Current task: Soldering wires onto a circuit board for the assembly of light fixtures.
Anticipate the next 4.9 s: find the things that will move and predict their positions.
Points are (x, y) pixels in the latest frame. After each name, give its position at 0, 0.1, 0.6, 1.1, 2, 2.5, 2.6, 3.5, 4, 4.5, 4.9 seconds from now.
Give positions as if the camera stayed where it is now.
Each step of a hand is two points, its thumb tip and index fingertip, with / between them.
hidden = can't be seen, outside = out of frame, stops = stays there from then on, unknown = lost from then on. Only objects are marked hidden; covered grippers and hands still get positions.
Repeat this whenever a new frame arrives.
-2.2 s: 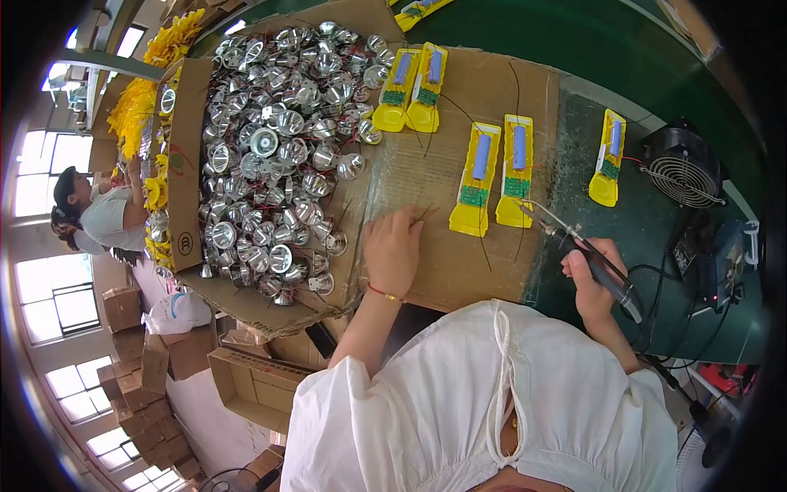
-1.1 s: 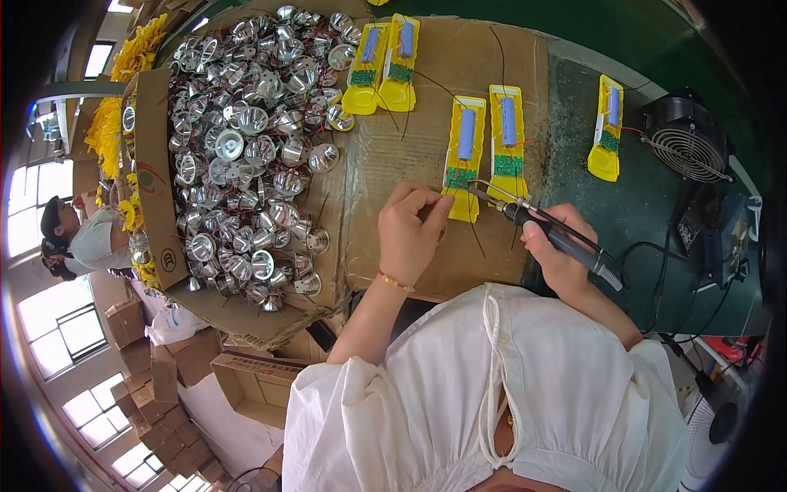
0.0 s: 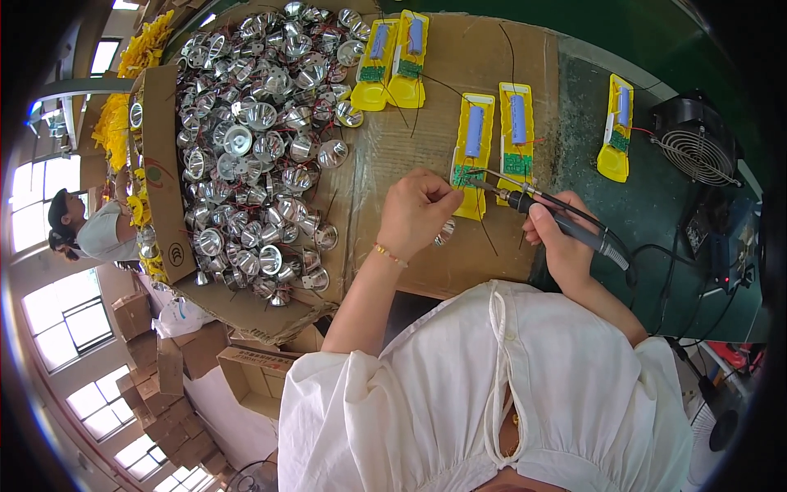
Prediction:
soldering iron: (562, 223) (565, 223) (585, 229) (605, 243) (592, 223) (605, 227) (607, 226) (614, 237) (606, 233) (599, 230) (612, 233)
silver reflector with wires: hidden hidden hidden (349, 211) hidden hidden hidden (472, 210) hidden hidden hidden
left hand: (456, 194)/(446, 198) (456, 193)/(446, 198) (369, 190)/(361, 194) (358, 196)/(353, 193) (498, 174)/(491, 179) (500, 175)/(492, 180) (499, 175)/(491, 181) (486, 203)/(479, 188) (507, 184)/(500, 187) stops
right hand: (532, 208)/(536, 205) (539, 207)/(541, 206) (570, 216)/(572, 211) (585, 228)/(588, 221) (572, 209)/(573, 204) (581, 208)/(583, 203) (586, 209)/(587, 204) (593, 221)/(594, 213) (584, 219)/(587, 215) (576, 215)/(581, 211) (589, 214)/(590, 207)

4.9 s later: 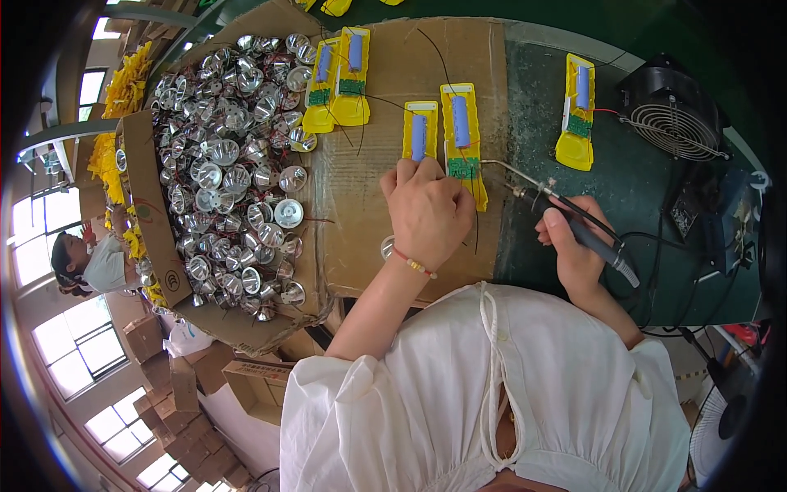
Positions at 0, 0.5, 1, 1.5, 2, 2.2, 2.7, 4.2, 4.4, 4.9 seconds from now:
soldering iron: (578, 229) (586, 228) (602, 221) (628, 210) (621, 194) (613, 195) (581, 198) (582, 249) (560, 255) (552, 250)
yellow lamp housing with battery and circuit board: (419, 140) (419, 140) (426, 129) (433, 126) (159, 147) (133, 188) hidden hidden hidden hidden
yellow lamp housing with battery and circuit board: (462, 145) (462, 145) (465, 145) (481, 145) (169, 134) (136, 174) hidden hidden hidden hidden
silver reflector with wires: (389, 247) (389, 247) (389, 247) (229, 226) (164, 217) (149, 215) hidden hidden hidden hidden
silver reflector with wires: hidden hidden (447, 230) (460, 228) (215, 189) (151, 187) hidden hidden hidden hidden
left hand: (459, 189)/(454, 194) (458, 191)/(453, 196) (464, 155)/(437, 107) (496, 154)/(470, 85) (179, 114)/(138, 108) (116, 162)/(103, 180) (96, 145)/(79, 155) (347, 209)/(346, 216) (425, 223)/(421, 221) (446, 207)/(439, 211)
right hand: (548, 210)/(552, 203) (562, 210)/(565, 203) (582, 204)/(582, 197) (612, 190)/(607, 186) (606, 170)/(602, 171) (597, 170)/(595, 171) (555, 177)/(560, 169) (561, 237)/(563, 229) (536, 244)/(541, 232) (525, 240)/(533, 229)

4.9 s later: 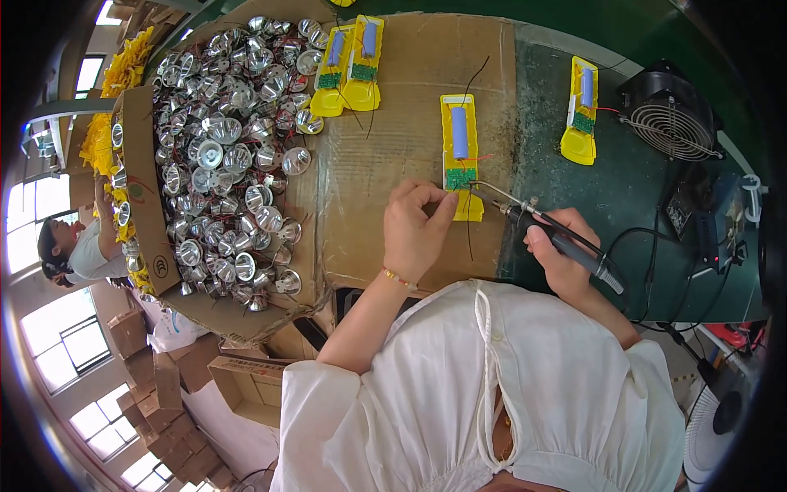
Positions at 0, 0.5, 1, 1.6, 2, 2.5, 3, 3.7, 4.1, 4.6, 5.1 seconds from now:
soldering iron: (557, 240) (563, 239) (555, 228) (575, 229) (601, 232) (617, 216) (606, 218) (647, 249) (626, 229) (600, 237) (561, 250)
yellow lamp housing with battery and circuit board: (582, 111) (582, 111) (582, 111) (582, 111) (582, 111) (582, 111) (582, 111) (574, 110) (464, 162) stops
yellow lamp housing with battery and circuit board: (461, 157) (461, 157) (461, 157) (461, 157) (461, 157) (281, 128) hidden hidden hidden hidden hidden
silver reflector with wires: hidden hidden hidden hidden (431, 238) (283, 235) hidden hidden hidden hidden hidden
silver reflector with wires: hidden hidden hidden hidden hidden hidden hidden hidden hidden (332, 242) (423, 228)
left hand: (452, 195)/(445, 199) (450, 192)/(443, 196) (450, 192)/(444, 199) (450, 192)/(443, 200) (441, 197)/(436, 196) (269, 177)/(272, 179) (112, 164)/(109, 175) (556, 138)/(538, 140) (437, 200)/(426, 215) (341, 220)/(337, 218) (445, 209)/(439, 212)
right hand: (532, 229)/(539, 219) (537, 224)/(541, 215) (527, 214)/(532, 209) (551, 215)/(554, 207) (588, 214)/(589, 206) (599, 197)/(597, 192) (588, 200)/(589, 199) (643, 232)/(643, 225) (623, 216)/(622, 208) (586, 225)/(587, 216) (535, 237)/(542, 225)

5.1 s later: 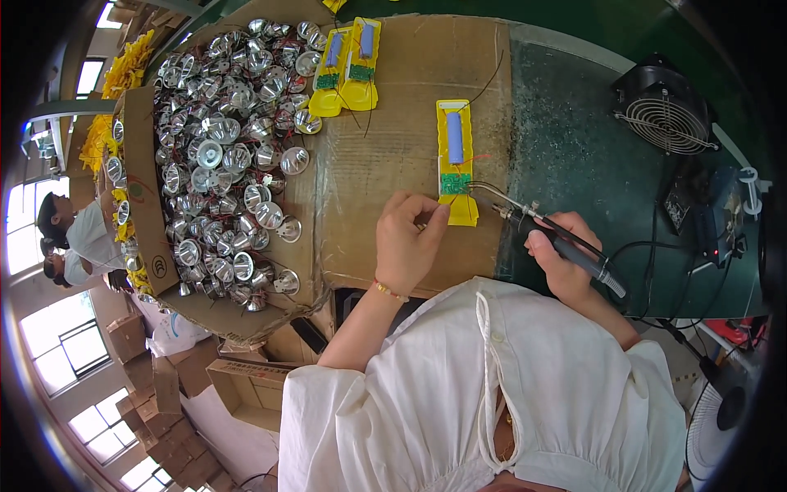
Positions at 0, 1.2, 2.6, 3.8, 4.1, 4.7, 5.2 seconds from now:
soldering iron: (559, 245) (560, 237) (592, 211) (591, 217) (602, 214) (628, 199) (610, 204)
silver reflector with wires: (421, 226) (436, 234) (449, 252) hidden hidden hidden hidden
left hand: (443, 206)/(437, 210) (445, 201)/(440, 208) (445, 207)/(440, 208) outside outside (178, 160)/(188, 161) (139, 210)/(146, 192)
right hand: (533, 233)/(539, 220) (532, 225)/(539, 215) (572, 198)/(571, 192) (566, 195)/(571, 195) (585, 198)/(588, 198) (609, 178)/(607, 175) (600, 188)/(599, 186)

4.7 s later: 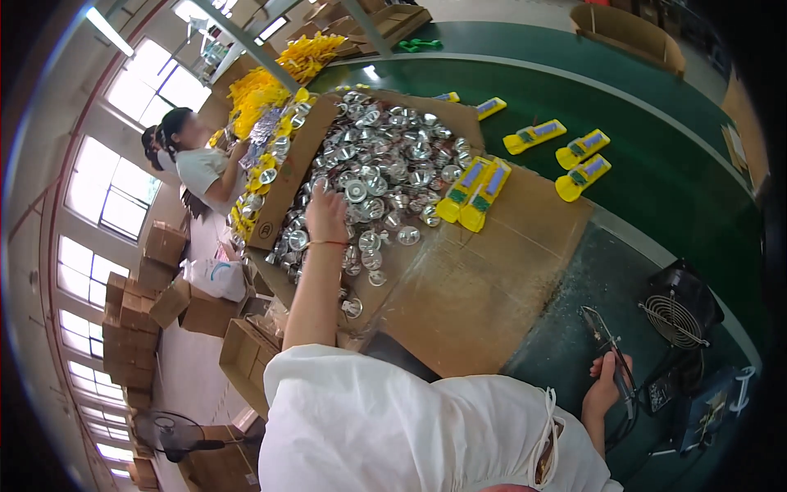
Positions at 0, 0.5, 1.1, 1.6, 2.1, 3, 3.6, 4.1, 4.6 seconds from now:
soldering iron: (619, 373) (600, 370) (592, 375) (583, 373) (571, 363) (575, 369) (569, 364) (561, 357) (578, 373)
cardboard tray of lamp assemblies: (284, 169) (286, 169) (283, 163) (432, 75) (676, 150) (733, 234) stops
yellow lamp housing with battery and circuit board: (583, 177) (583, 177) (583, 177) (583, 177) (583, 177) (583, 177) (583, 177) (595, 181) (607, 186)
left hand: (328, 179)/(331, 182) (267, 180)/(279, 171) (267, 188)/(273, 184) (374, 99)/(387, 92) (651, 133)/(651, 132) (711, 202)/(709, 214) (630, 157)/(633, 149) (673, 181)/(677, 166) (578, 197)/(585, 173)
right hand: (611, 351)/(611, 349) (597, 355)/(598, 354) (584, 359)/(586, 358) (572, 350)/(576, 348) (562, 343)/(567, 340) (562, 352)/(568, 348) (560, 350)/(565, 345) (553, 346)/(554, 337) (570, 351)/(576, 346)

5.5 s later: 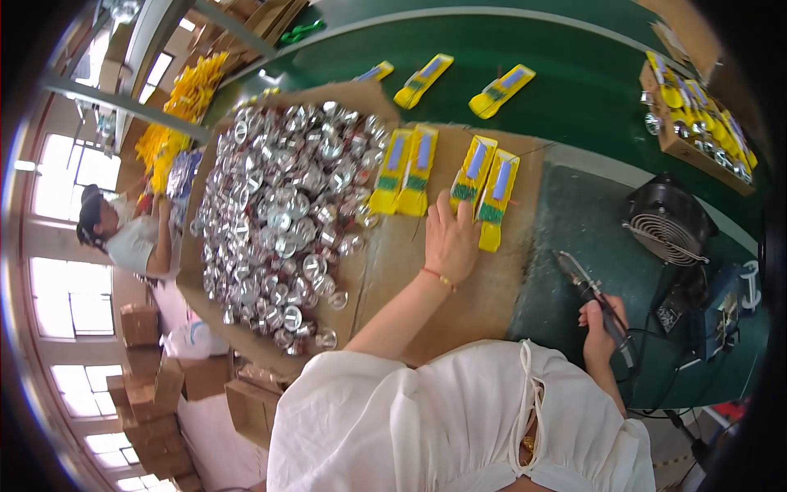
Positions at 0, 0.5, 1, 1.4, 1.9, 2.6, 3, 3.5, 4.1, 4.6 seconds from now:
soldering iron: (603, 314) (586, 322) (564, 324) (554, 319) (551, 304) (563, 308) (561, 316) (560, 315) (553, 311) (561, 313)
yellow lamp housing with battery and circuit board: (497, 199) (482, 239) stops
yellow lamp housing with battery and circuit board: (472, 173) (456, 219) stops
silver reflector with wires: hidden hidden (289, 216) (448, 289) (451, 297) (454, 301) (457, 303) stops
silver reflector with wires: hidden hidden (363, 266) (375, 296) stops
left hand: (480, 222)/(469, 204) (346, 212)/(344, 195) (286, 229)/(288, 221) (464, 276)/(458, 278) (462, 277)/(456, 279) (460, 276)/(455, 276) (459, 280)/(456, 264) (464, 276)/(462, 272) (472, 272)/(467, 272) (471, 269)/(466, 268)
right hand: (593, 300)/(596, 295) (571, 305)/(573, 299) (545, 312)/(551, 304) (529, 305)/(538, 296) (527, 290)/(533, 286) (544, 292)/(547, 287) (538, 300)/(544, 294) (537, 301)/(542, 295) (531, 298)/(537, 294) (541, 298)/(546, 293)

